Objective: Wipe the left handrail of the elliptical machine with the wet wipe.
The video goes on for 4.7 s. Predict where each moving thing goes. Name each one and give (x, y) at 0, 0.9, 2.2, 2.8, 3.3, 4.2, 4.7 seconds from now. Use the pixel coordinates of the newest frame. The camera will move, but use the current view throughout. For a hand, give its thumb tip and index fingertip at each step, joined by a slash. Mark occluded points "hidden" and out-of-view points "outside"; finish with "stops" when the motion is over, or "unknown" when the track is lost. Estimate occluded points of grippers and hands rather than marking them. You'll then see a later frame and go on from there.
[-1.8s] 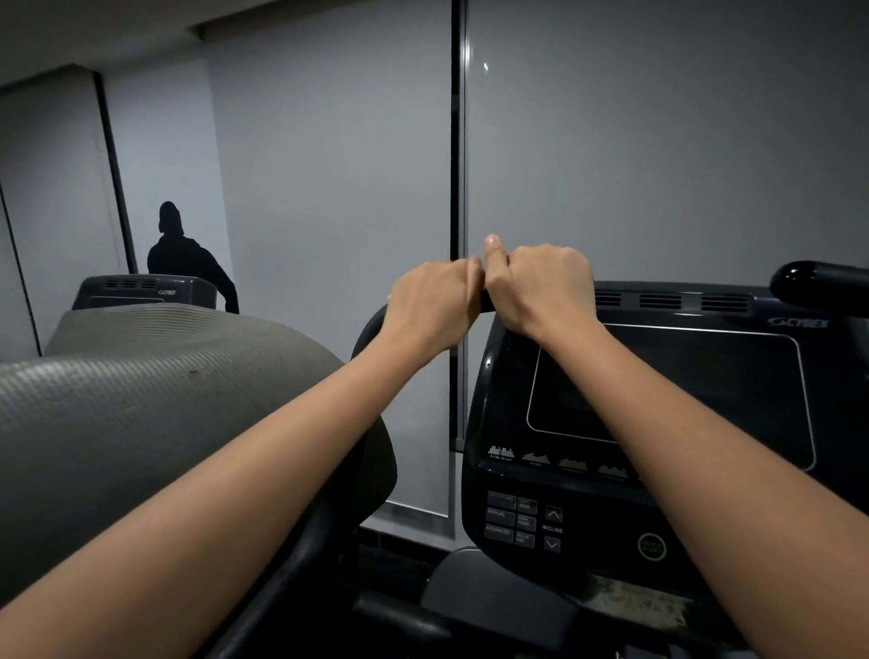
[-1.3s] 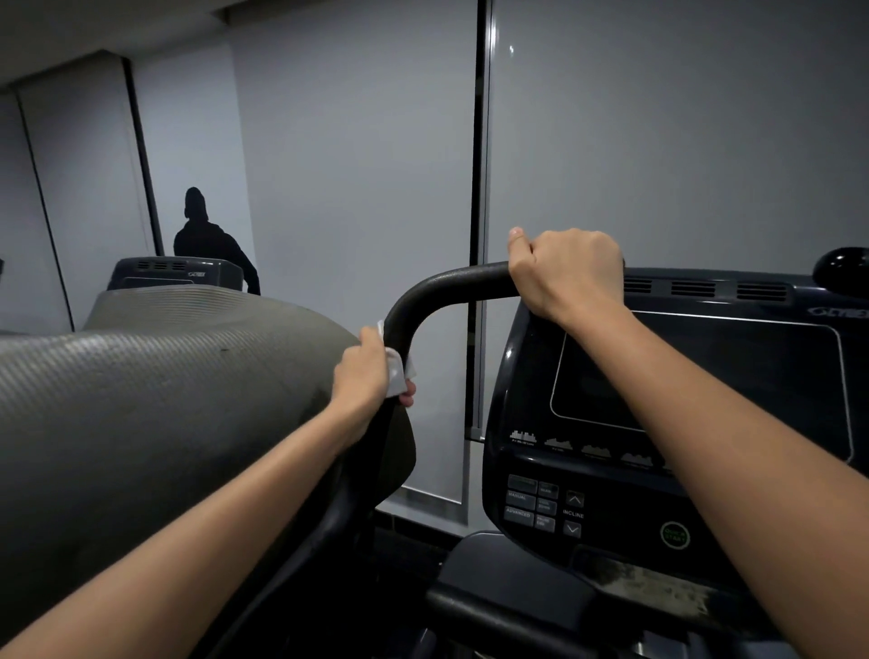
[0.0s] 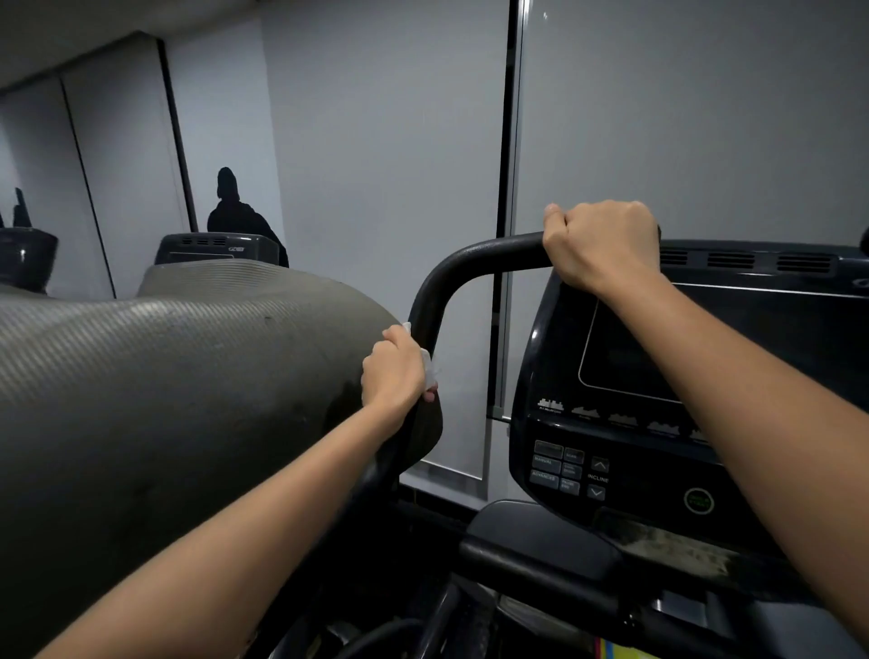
white wet wipe: (426, 367) (459, 280) (352, 507) (342, 527) (269, 630) (288, 602) (332, 516)
left hand: (384, 326)/(413, 358) (451, 238)/(456, 287) (365, 496)/(322, 548) (348, 539)/(327, 531) (319, 578)/outside (293, 616)/(263, 615) (371, 481)/(370, 532)
right hand: (555, 200)/(581, 247) (560, 207)/(577, 252) (377, 414)/(381, 418) (362, 463)/(354, 467) (352, 467)/(348, 481) (346, 467)/(343, 485) (362, 439)/(351, 476)

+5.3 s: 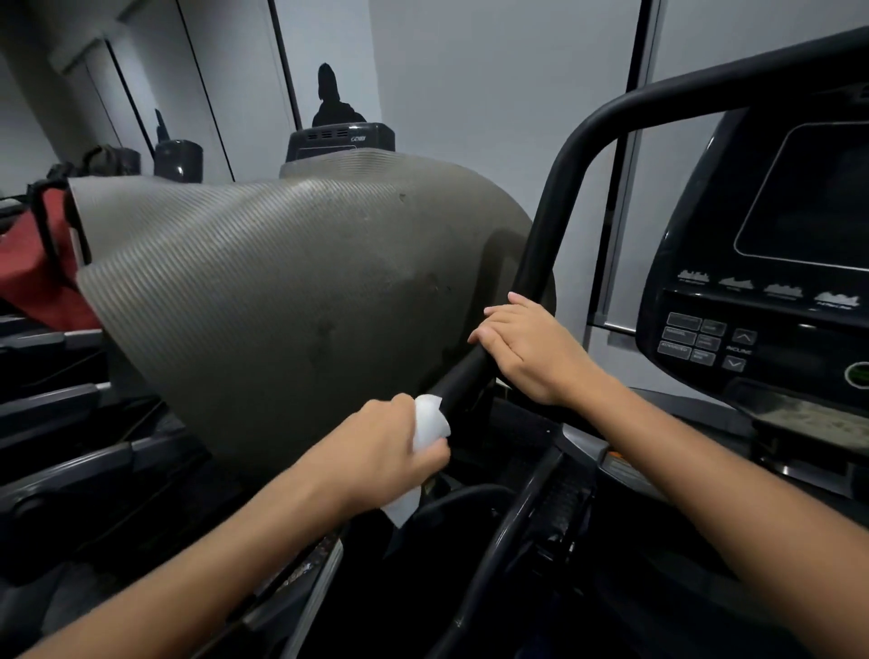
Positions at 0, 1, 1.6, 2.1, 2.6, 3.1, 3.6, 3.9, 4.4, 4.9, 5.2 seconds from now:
white wet wipe: (428, 428) (419, 441) (429, 440) (423, 451) (449, 410) (401, 471) (321, 499) (333, 577) (369, 545) (315, 622) (366, 508)
left hand: (446, 442)/(405, 445) (444, 445)/(401, 447) (464, 416)/(449, 445) (461, 413)/(435, 453) (461, 368)/(454, 391) (429, 479)/(401, 455) (337, 478)/(342, 516) (348, 527)/(370, 518) (352, 497)/(364, 491) (338, 639)/(329, 613) (386, 501)/(381, 526)
right hand: (487, 324)/(474, 345) (468, 338)/(447, 361) (468, 345)/(447, 358) (470, 341)/(441, 358) (464, 344)/(444, 348) (445, 363)/(418, 373) (385, 420)/(367, 424) (375, 433)/(359, 435) (375, 439)/(365, 432) (378, 443)/(366, 430) (383, 421)/(370, 434)

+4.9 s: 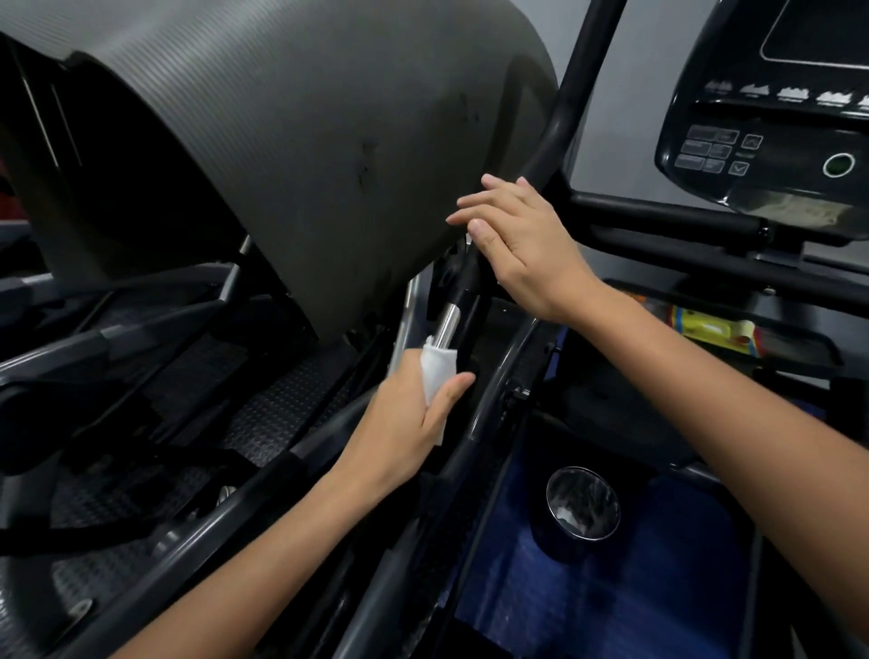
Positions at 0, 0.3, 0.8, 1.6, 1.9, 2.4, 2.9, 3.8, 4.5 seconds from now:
white wet wipe: (437, 372) (469, 283) (433, 373) (437, 379) (401, 453) (460, 336) (397, 473) (409, 429) (410, 467)
left hand: (468, 373)/(441, 371) (498, 264)/(473, 303) (459, 375)/(439, 389) (462, 388)/(432, 379) (429, 453)/(414, 459) (477, 348)/(443, 337) (427, 477)/(403, 466) (457, 428)/(408, 443) (391, 422)/(399, 477)
right hand: (480, 221)/(453, 222) (485, 199)/(459, 225) (470, 231)/(451, 239) (446, 298)/(433, 296) (438, 316)/(429, 311) (454, 270)/(440, 267) (436, 329)/(427, 319) (437, 293)/(436, 301) (418, 341)/(419, 345)

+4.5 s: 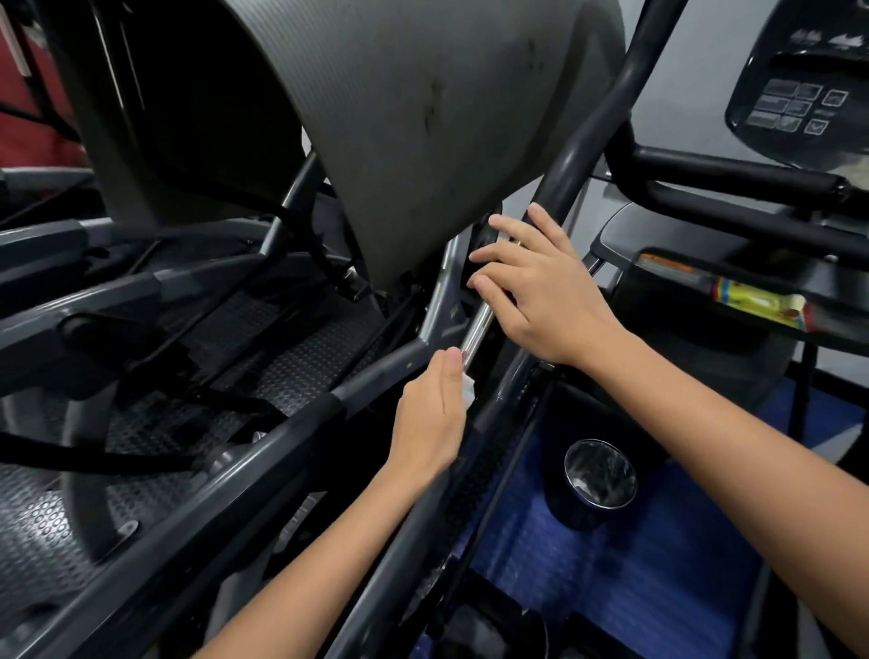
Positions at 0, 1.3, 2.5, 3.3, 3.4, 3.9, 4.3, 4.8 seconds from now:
white wet wipe: (467, 391) (417, 463) (445, 420) (432, 441) (414, 468) (424, 457) (382, 537) (405, 489)
left hand: (452, 349)/(456, 401) (428, 478)/(425, 477) (461, 427)/(443, 412) (452, 449)/(425, 470) (434, 479)/(411, 493) (446, 471)/(417, 459) (405, 517)/(402, 550) (427, 501)/(404, 483)
right hand: (484, 273)/(480, 282) (451, 355)/(446, 351) (455, 363)/(444, 357) (447, 369)/(439, 362) (446, 377)/(438, 368) (442, 385)/(435, 372) (432, 421)/(420, 407) (432, 409)/(428, 398)

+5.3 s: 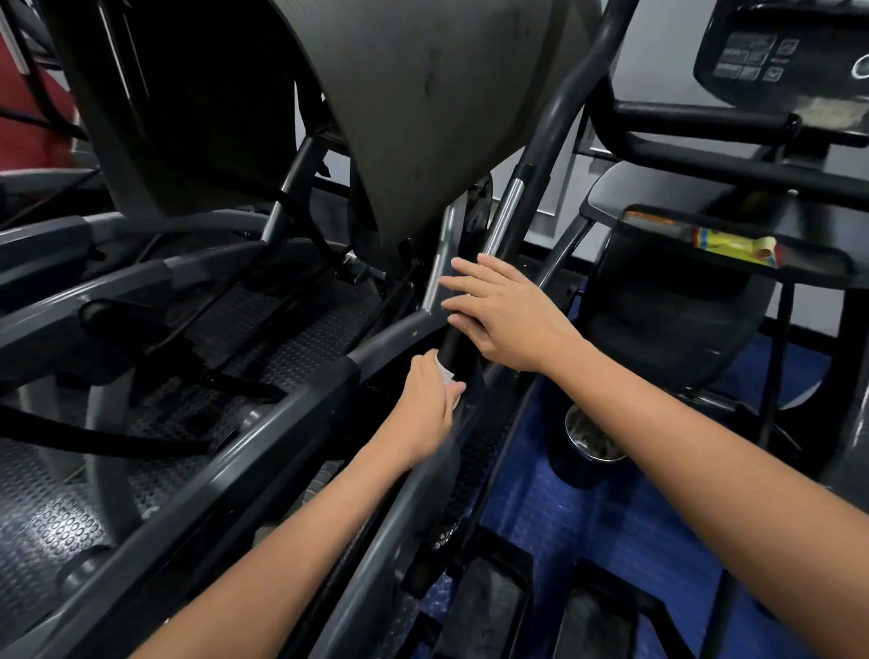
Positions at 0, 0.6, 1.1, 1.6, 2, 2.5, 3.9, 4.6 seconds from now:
white wet wipe: (445, 376) (437, 396) (433, 401) (427, 409) (401, 448) (377, 493) (417, 434) (348, 530)
left hand: (458, 382)/(436, 373) (445, 393)/(424, 410) (447, 403)/(427, 419) (440, 422)/(413, 418) (420, 451)/(403, 484) (397, 502)/(372, 508) (425, 448)/(397, 432) (378, 533)/(354, 575)
right hand: (455, 314)/(449, 303) (452, 325)/(446, 319) (450, 333)/(441, 328) (444, 366)/(429, 353) (435, 379)/(422, 369) (428, 395)/(417, 387) (421, 395)/(420, 390) (403, 421)/(404, 422)

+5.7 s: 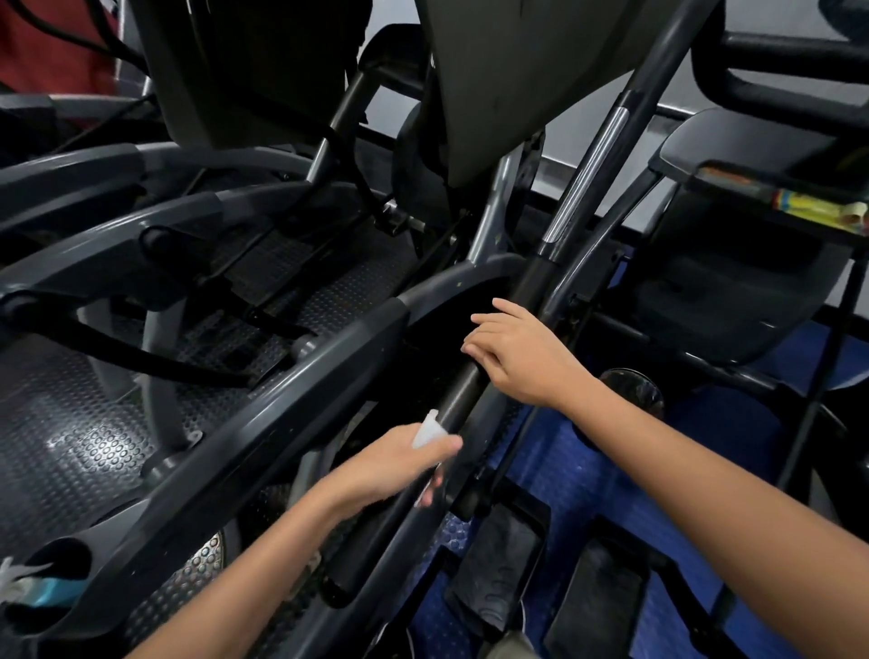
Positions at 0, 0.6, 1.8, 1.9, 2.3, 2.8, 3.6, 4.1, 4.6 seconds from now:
white wet wipe: (429, 432) (458, 397) (450, 415) (454, 408) (444, 420) (433, 437) (433, 447) (457, 416) (454, 411)
left hand: (461, 439)/(444, 472) (497, 391)/(476, 416) (487, 397)/(488, 411) (488, 386)/(494, 401) (470, 432)/(440, 441) (450, 439)/(440, 428) (447, 442)/(430, 459) (471, 399)/(454, 433) (470, 413)/(442, 416)
right hand: (472, 347)/(471, 353) (491, 317)/(493, 321) (477, 331)/(481, 336) (476, 334)/(480, 339) (468, 350)/(468, 358) (469, 347)/(472, 357) (475, 331)/(484, 340) (470, 339)/(481, 349) (486, 322)/(492, 326)

